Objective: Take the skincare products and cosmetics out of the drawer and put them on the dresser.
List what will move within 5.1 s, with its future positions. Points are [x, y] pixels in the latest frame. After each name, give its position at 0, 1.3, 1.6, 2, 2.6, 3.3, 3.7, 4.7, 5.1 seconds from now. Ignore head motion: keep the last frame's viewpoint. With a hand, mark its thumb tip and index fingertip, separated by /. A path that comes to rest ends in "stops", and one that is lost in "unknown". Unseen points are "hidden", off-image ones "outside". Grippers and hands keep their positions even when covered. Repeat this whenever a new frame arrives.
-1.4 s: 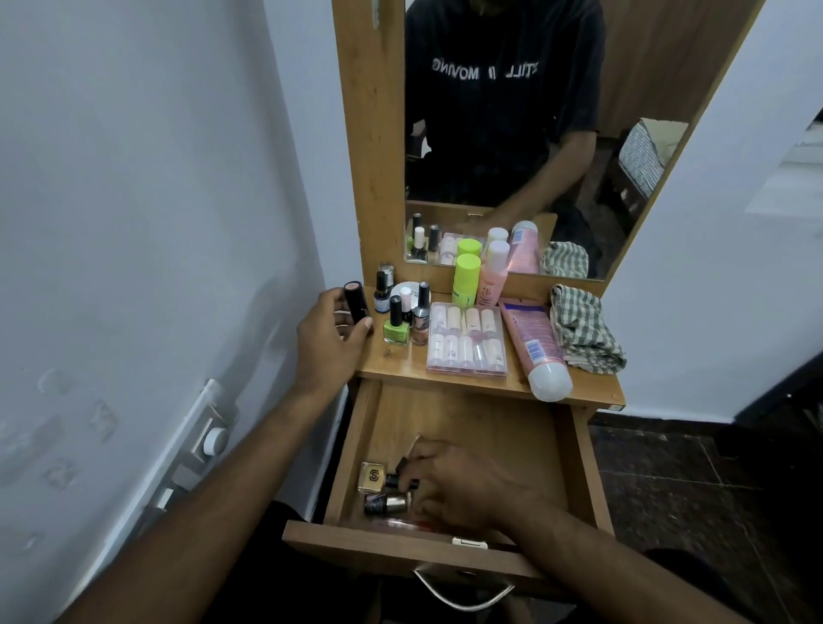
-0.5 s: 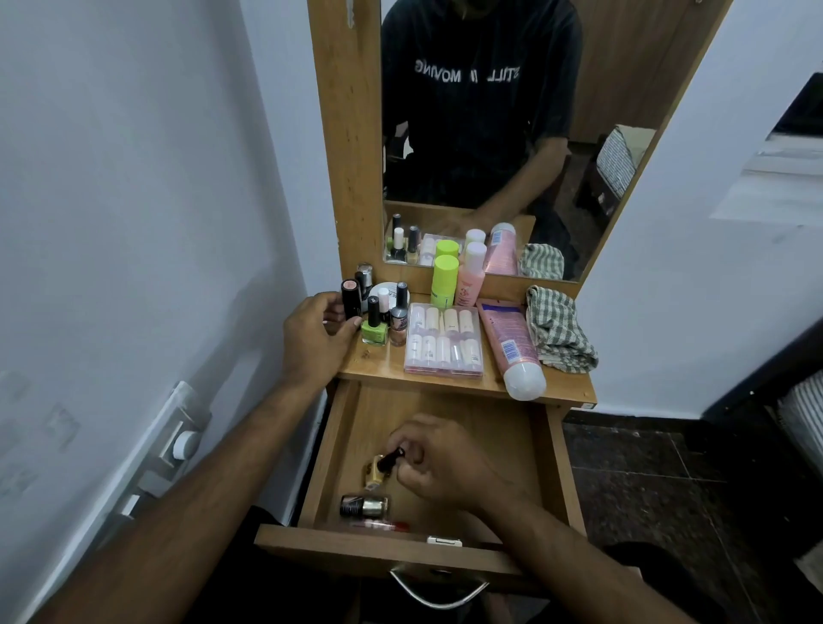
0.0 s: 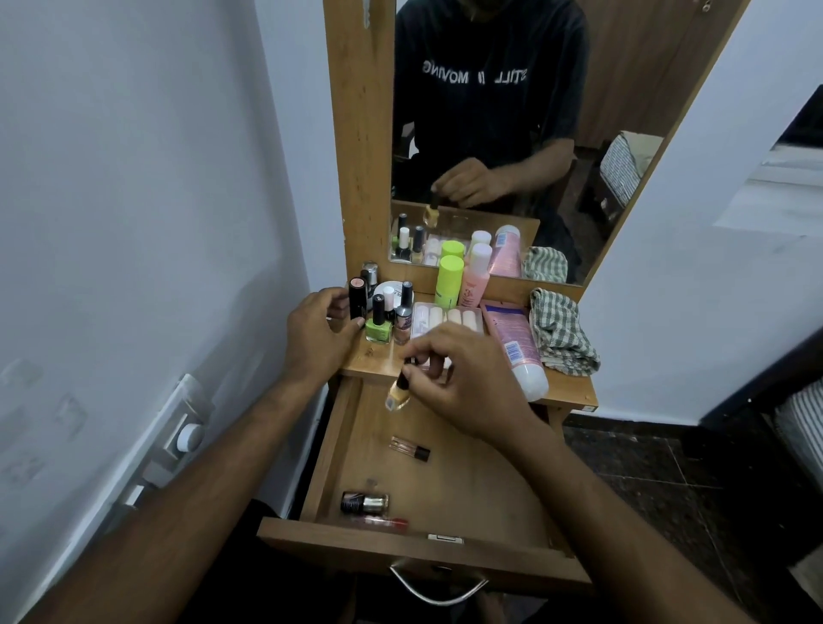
yellow nail polish bottle: [399, 392] [397, 336] stops
dark nail polish bottle with wide black cap: [365, 503] [365, 503] [362, 481] [357, 452] [350, 409] [348, 319] stops
clear lipstick with black base: [410, 448] [410, 448] [406, 456] [411, 455] [411, 455] [417, 463] [417, 453] [386, 353] [384, 349]
left hand: [362, 322]/[348, 294] [416, 458]/[411, 458] [387, 499]/[385, 483] [393, 482]/[388, 480] [358, 387]/[379, 391] [366, 335]/[351, 315] [368, 336]/[356, 315] [390, 467]/[391, 469] [398, 515]/[402, 509]
right hand: [408, 368]/[404, 359] [410, 347]/[414, 351] [418, 455]/[420, 457] [418, 462]/[414, 433] [408, 474]/[401, 455] [422, 467]/[415, 455] [418, 459]/[404, 444] [384, 355]/[389, 350] [379, 351]/[385, 344]

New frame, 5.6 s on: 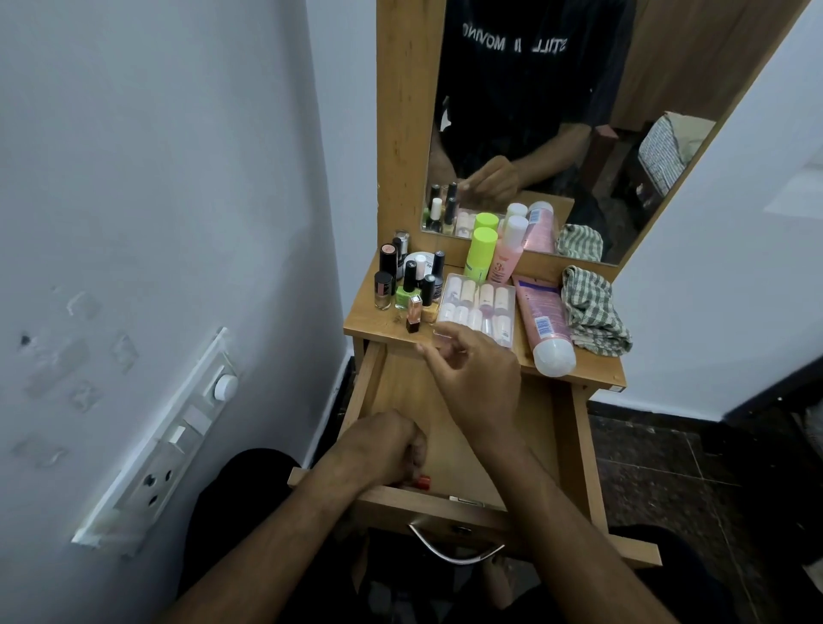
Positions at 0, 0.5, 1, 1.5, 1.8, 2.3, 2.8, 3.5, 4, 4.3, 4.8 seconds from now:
lip gloss with red cap: [415, 482] [420, 450] [386, 329] [403, 299] [399, 301] stops
left hand: [418, 469]/[420, 467] [414, 456]/[425, 451] [380, 326]/[375, 310] [400, 302]/[397, 280] [402, 311]/[389, 286] [399, 317]/[389, 292] [399, 319]/[387, 293] stops
right hand: [420, 344]/[435, 323] [462, 400]/[471, 382] [465, 398]/[473, 387] [464, 401]/[469, 391] [461, 401]/[469, 392] [463, 401]/[469, 393] [463, 402]/[469, 395] [465, 402]/[468, 396] [546, 347]/[561, 337] [584, 337]/[616, 295] [604, 331]/[615, 324]

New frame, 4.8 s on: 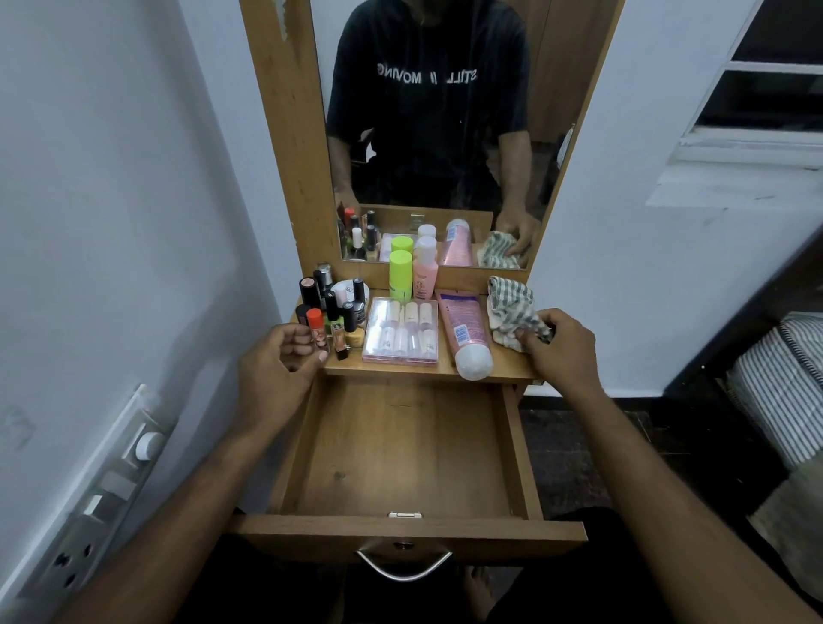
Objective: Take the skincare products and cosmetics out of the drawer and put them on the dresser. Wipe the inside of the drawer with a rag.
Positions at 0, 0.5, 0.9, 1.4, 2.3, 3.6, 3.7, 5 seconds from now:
green and white checked rag: [514, 313] [538, 317] [442, 402] [428, 439] [379, 426] [448, 414] [450, 414] [376, 504]
left hand: [325, 354]/[309, 329] [295, 359]/[284, 341] [369, 378]/[400, 393] [371, 390]/[409, 406] [366, 412]/[375, 405] [447, 415]/[452, 391] [448, 417]/[454, 388] [357, 484]/[363, 479]
right hand: [519, 331]/[529, 323] [575, 293]/[565, 283] [473, 382]/[462, 361] [449, 434]/[443, 426] [393, 439]/[372, 424] [456, 401]/[451, 388] [458, 406]/[453, 391] [379, 498]/[370, 485]

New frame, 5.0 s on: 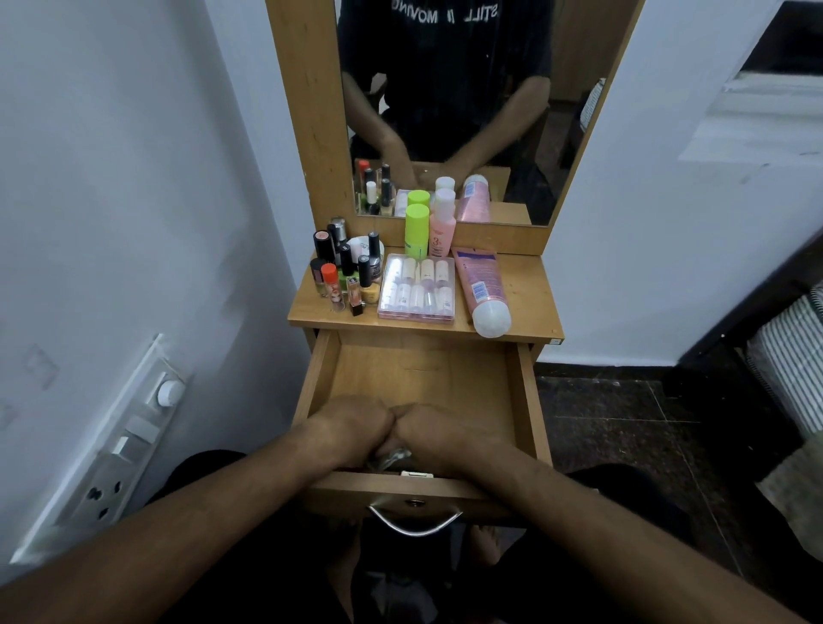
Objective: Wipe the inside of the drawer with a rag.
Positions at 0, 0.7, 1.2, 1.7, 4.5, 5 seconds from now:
green and white checked rag: [391, 455] [356, 426] [384, 362] [411, 365] [314, 386] [309, 365]
left hand: [373, 437]/[378, 433] [344, 407]/[352, 400] [366, 352]/[367, 349] [391, 380]/[410, 355] unknown
right hand: [394, 450]/[384, 438] [374, 444]/[358, 409] [376, 401]/[373, 352] [430, 384]/[422, 360] [315, 389]/[319, 376] [323, 380]/[302, 339]

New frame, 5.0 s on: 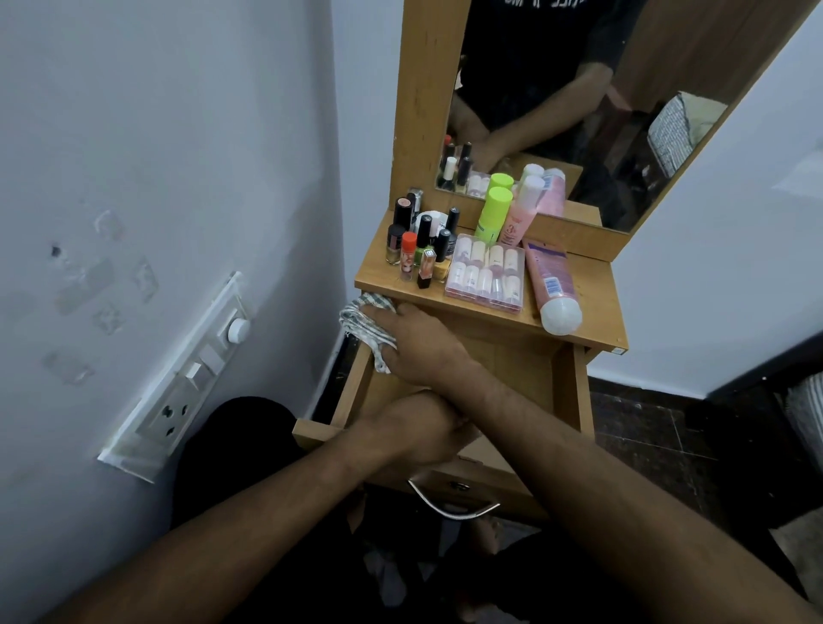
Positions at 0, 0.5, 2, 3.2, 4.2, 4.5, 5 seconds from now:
green and white checked rag: [368, 328] [369, 417] [577, 472] [560, 357] [546, 466] [540, 451] [425, 427]
right hand: [380, 345]/[364, 301] [375, 397]/[381, 401] [571, 447]/[553, 450] [560, 372]/[570, 348] [544, 452]/[548, 440] [537, 453]/[547, 467] [414, 436]/[423, 436]

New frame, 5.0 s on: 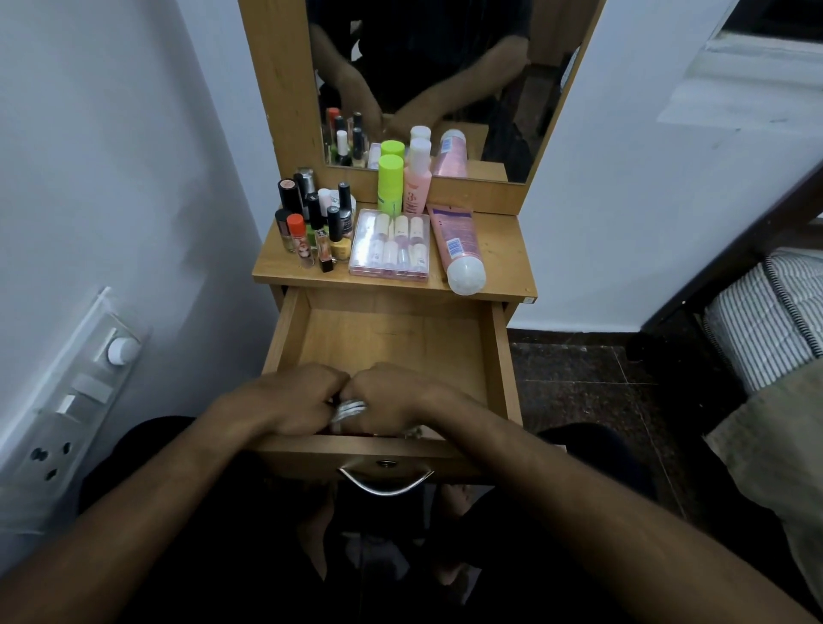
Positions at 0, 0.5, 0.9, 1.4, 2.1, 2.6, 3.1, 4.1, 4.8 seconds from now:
green and white checked rag: [348, 412] [343, 410] [468, 425] [404, 418] [416, 429] [441, 438] [276, 427] [340, 410] [349, 323]
left hand: [335, 411]/[347, 409] [331, 406]/[347, 393] [446, 411]/[452, 398] [400, 395]/[398, 398] [430, 443]/[431, 420] [452, 450]/[457, 421] [286, 445]/[302, 415] [314, 388]/[340, 378] [340, 370]/[344, 315]
right hand: [335, 423]/[349, 421] [328, 421]/[333, 415] [440, 427]/[420, 421] [390, 416]/[385, 411] [423, 448]/[402, 423] [445, 452]/[421, 423] [295, 446]/[276, 419] [350, 411]/[325, 407] [373, 336]/[346, 317]

